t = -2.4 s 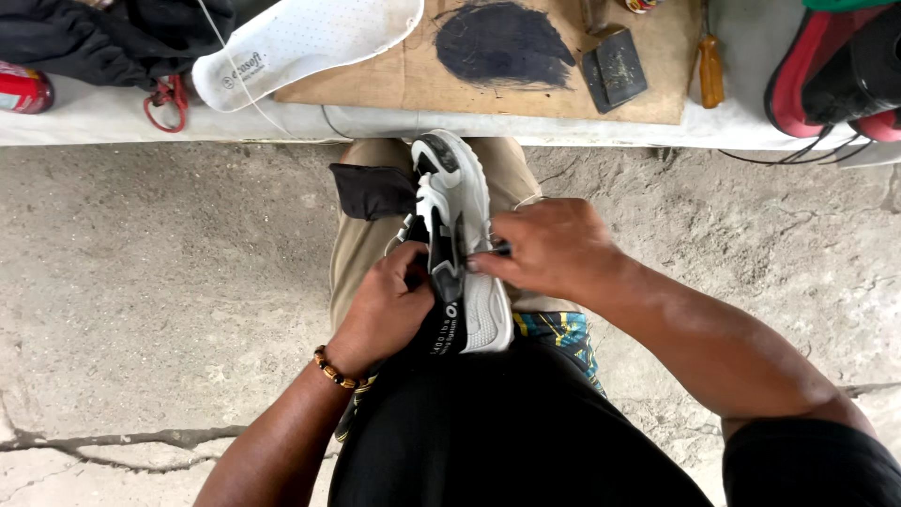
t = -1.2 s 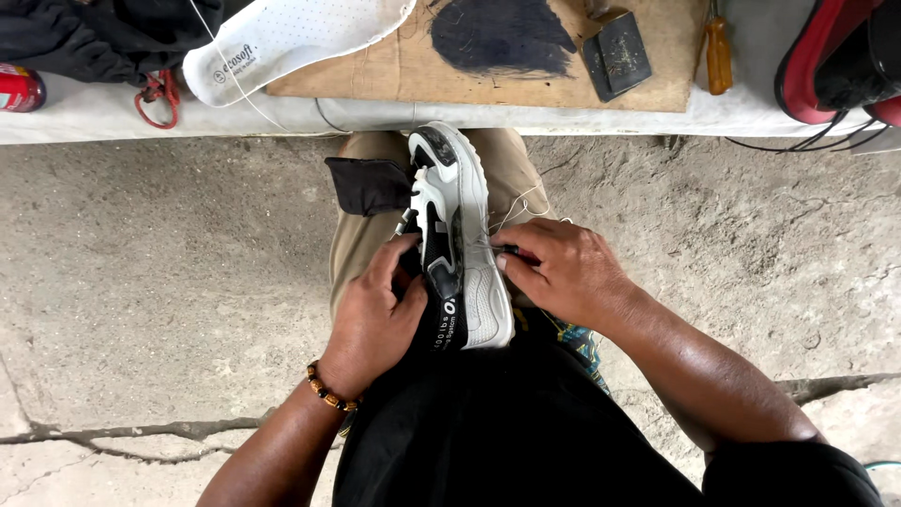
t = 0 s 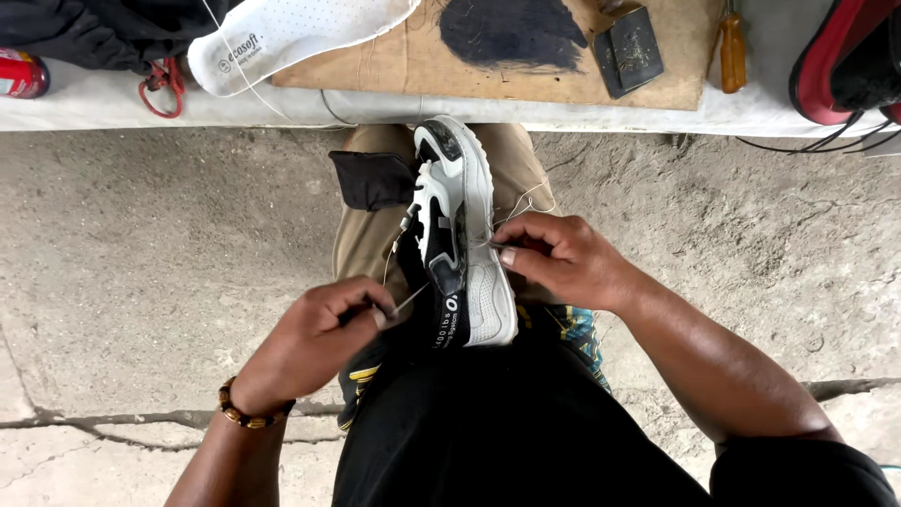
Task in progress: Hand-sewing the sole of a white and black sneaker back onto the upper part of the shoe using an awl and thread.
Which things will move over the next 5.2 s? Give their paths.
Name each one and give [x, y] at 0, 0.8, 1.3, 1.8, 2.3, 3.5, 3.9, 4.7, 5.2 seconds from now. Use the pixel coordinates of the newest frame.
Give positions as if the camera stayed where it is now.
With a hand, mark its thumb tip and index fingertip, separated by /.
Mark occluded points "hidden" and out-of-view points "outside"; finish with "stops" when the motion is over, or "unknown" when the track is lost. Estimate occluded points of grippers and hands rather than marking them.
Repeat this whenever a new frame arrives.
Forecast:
red-handled sewing awl: [512, 249] [543, 246] [864, 208] [516, 244] [525, 235] [505, 245] [593, 201] [519, 267] [503, 260]
white sewing thread: [411, 297] [492, 247] [591, 211] [477, 246] [490, 231] [406, 309] [508, 199] [516, 200] [516, 200]
left hand: [374, 312]/[402, 308] [382, 283]/[396, 285] [377, 281]/[372, 302] [416, 289]/[421, 264] [429, 286]/[435, 263] [393, 328]/[350, 361] [415, 290]/[405, 253] [466, 281]/[460, 267] [462, 282]/[458, 268]
right hand: [505, 251]/[493, 239] [540, 253]/[512, 260] outside [493, 243]/[496, 237] [504, 237]/[496, 198] [466, 276]/[505, 252] [564, 197]/[571, 170] [500, 269]/[481, 249] [499, 257]/[480, 255]

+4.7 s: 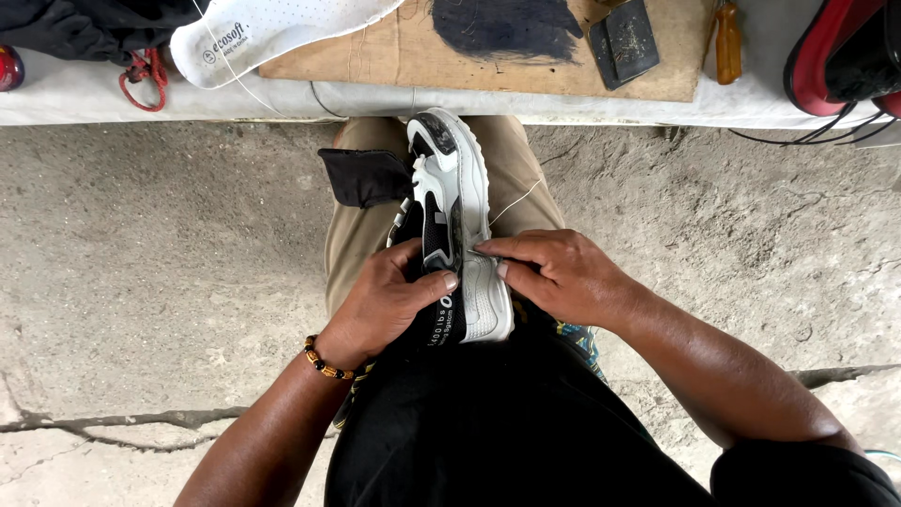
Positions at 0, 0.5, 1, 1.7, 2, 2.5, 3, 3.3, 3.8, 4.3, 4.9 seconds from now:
red-handled sewing awl: [518, 263] [503, 256] [491, 251] [493, 247] [491, 248] [494, 249] [484, 250] [487, 248] [498, 246] [513, 249] [524, 245]
white sewing thread: [515, 201] [515, 201] [515, 201] [520, 197] [399, 282] [364, 234] [413, 294] [519, 203] [524, 199] [523, 202] [384, 296]
left hand: [465, 278]/[458, 264] [460, 279]/[456, 265] [455, 276]/[456, 264] [407, 271]/[380, 268] [368, 297]/[345, 283] [388, 269]/[384, 232] [394, 311]/[402, 303] [431, 276]/[446, 259] [430, 276]/[449, 251] [426, 274]/[424, 273] [328, 330]/[307, 346]
right hand: [499, 266]/[480, 246] [498, 254]/[478, 252] [490, 257]/[478, 259] [491, 261]/[485, 249] [493, 259]/[487, 247] [489, 258]/[483, 246] [488, 262]/[486, 248] [487, 262]/[481, 241] [490, 254]/[486, 242] [489, 257]/[486, 253] [505, 252]/[494, 232]

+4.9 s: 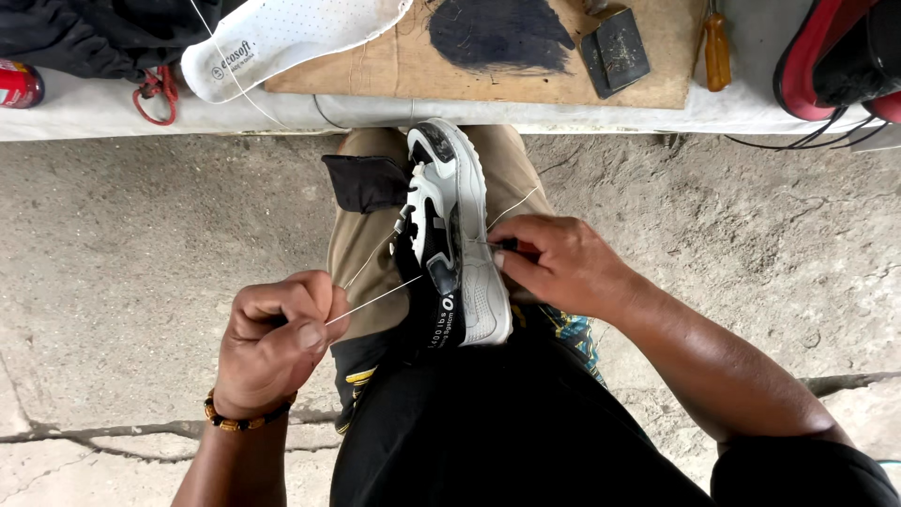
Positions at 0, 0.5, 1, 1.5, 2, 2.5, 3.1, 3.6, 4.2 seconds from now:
red-handled sewing awl: [518, 249] [502, 244] [548, 268] [660, 274] [544, 262] [510, 264] [518, 252] [514, 272] [513, 268]
white sewing thread: [377, 297] [397, 286] [503, 237] [523, 220] [499, 217] [469, 240] [386, 293] [495, 209] [495, 209]
left hand: [324, 331]/[304, 347] [359, 329]/[349, 350] [413, 291]/[411, 277] [483, 231]/[482, 235] [442, 246]/[441, 233] [407, 299]/[400, 295] [360, 316]/[330, 340] [458, 291]/[446, 290] [453, 297]/[450, 283]
right hand: [499, 256]/[489, 237] [498, 247]/[486, 230] [536, 251]/[505, 257] [647, 292]/[600, 275] [518, 230]/[506, 237] [466, 280]/[503, 258] [485, 278]/[498, 252] [492, 284]/[477, 253] [502, 264]/[476, 258]

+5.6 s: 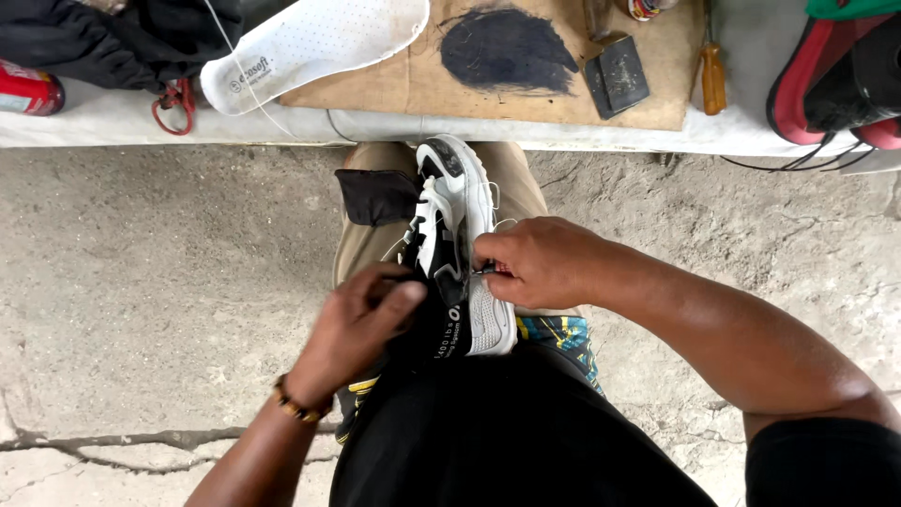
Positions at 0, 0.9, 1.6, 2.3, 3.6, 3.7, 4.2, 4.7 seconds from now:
red-handled sewing awl: [491, 268] [490, 267] [483, 267] [505, 260] [508, 262] [508, 261] [592, 281] [845, 189]
white sewing thread: [503, 221] [387, 249] [416, 302] [494, 215] [389, 292] [407, 297] [529, 249] [583, 217]
left hand: [425, 291]/[419, 279] [365, 275]/[364, 259] [369, 333]/[384, 336] [426, 298]/[441, 278] [345, 292]/[332, 322] [355, 294]/[346, 317] [433, 304]/[425, 289] [493, 269]/[493, 242]
right hand: [493, 274]/[484, 271] [488, 278]/[487, 267] [489, 281]/[488, 270] [486, 272]/[509, 254] [502, 263]/[492, 250] [510, 260]/[505, 249] [592, 256]/[549, 252] outside/[883, 111]

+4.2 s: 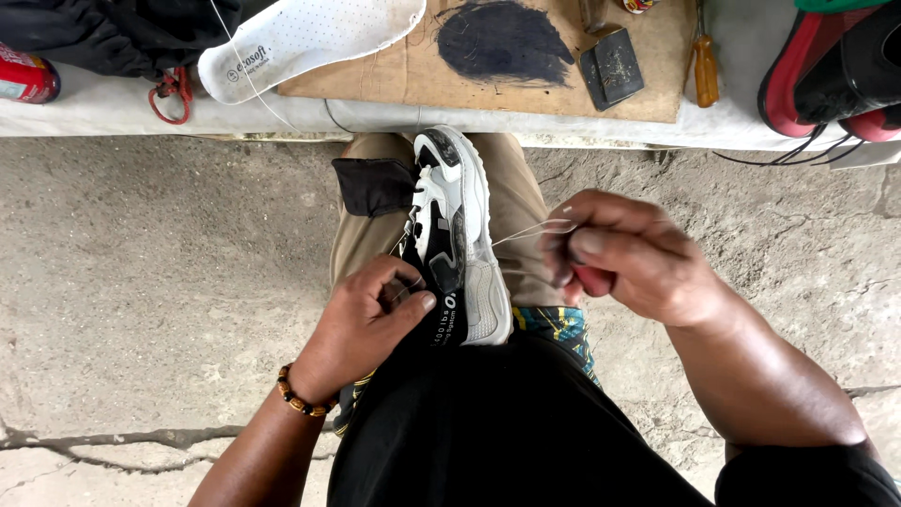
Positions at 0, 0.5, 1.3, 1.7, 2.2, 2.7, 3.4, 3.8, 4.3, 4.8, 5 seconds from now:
white and black sneaker: [453, 235] [455, 236] [453, 234] [454, 234] [455, 235] [458, 247] [443, 205] stops
red-handled sewing awl: [588, 268] [831, 166] [512, 256] [508, 263] [532, 256] [522, 282] [520, 266] [532, 262] [523, 273] [518, 270] [516, 268]
white sewing thread: [527, 232] [580, 194] [535, 212] [408, 269] [503, 249] [523, 225] stops
left hand: [431, 294]/[423, 279] [491, 259]/[491, 232] [423, 289]/[421, 273] [386, 274]/[357, 292] [445, 285]/[428, 294] [461, 304]/[452, 306] [452, 283]/[444, 277] [456, 281]/[453, 284] [464, 278]/[457, 277] stops
right hand: [588, 242]/[547, 240] outside/[867, 90] [491, 264]/[490, 257] [491, 264]/[491, 258] [499, 264]/[497, 237] [492, 287]/[493, 248] [484, 268]/[488, 229] [496, 266]/[505, 232] [500, 270]/[484, 245] stops

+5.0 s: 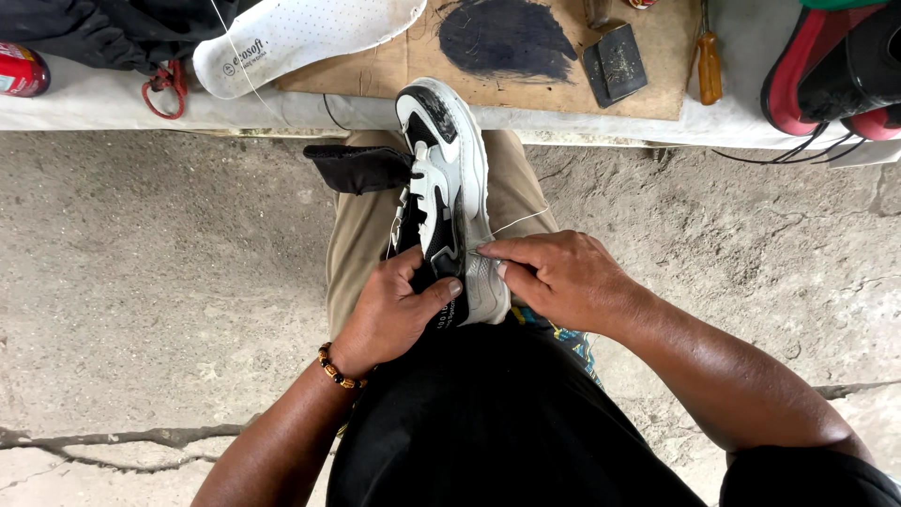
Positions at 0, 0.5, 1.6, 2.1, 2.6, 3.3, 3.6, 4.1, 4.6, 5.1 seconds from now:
white and black sneaker: [446, 207] [447, 205] [447, 206] [445, 208] [444, 214] [454, 225] stops
red-handled sewing awl: [518, 268] [514, 269] [491, 255] [475, 252] [467, 259] [490, 263] [484, 264] [486, 261] [528, 230] [545, 277]
white sewing thread: [520, 220] [520, 220] [520, 220] hidden hidden [411, 289] [431, 298] [527, 218] [503, 231] [499, 249]
left hand: [467, 276]/[460, 272] [463, 278]/[457, 271] [463, 278]/[456, 273] [462, 277]/[454, 278] [457, 284]/[447, 284] [389, 309]/[393, 299] [416, 315]/[428, 319] [433, 297]/[445, 263] [434, 287]/[431, 280] [424, 295]/[410, 302]
right hand: [504, 266]/[484, 251] [500, 270]/[482, 251] [504, 260]/[488, 261] [488, 260]/[474, 260] [475, 276]/[472, 262] [492, 277]/[492, 264] [499, 267]/[499, 260] [485, 276]/[484, 256] [474, 276]/[529, 229] [530, 255]/[510, 253]

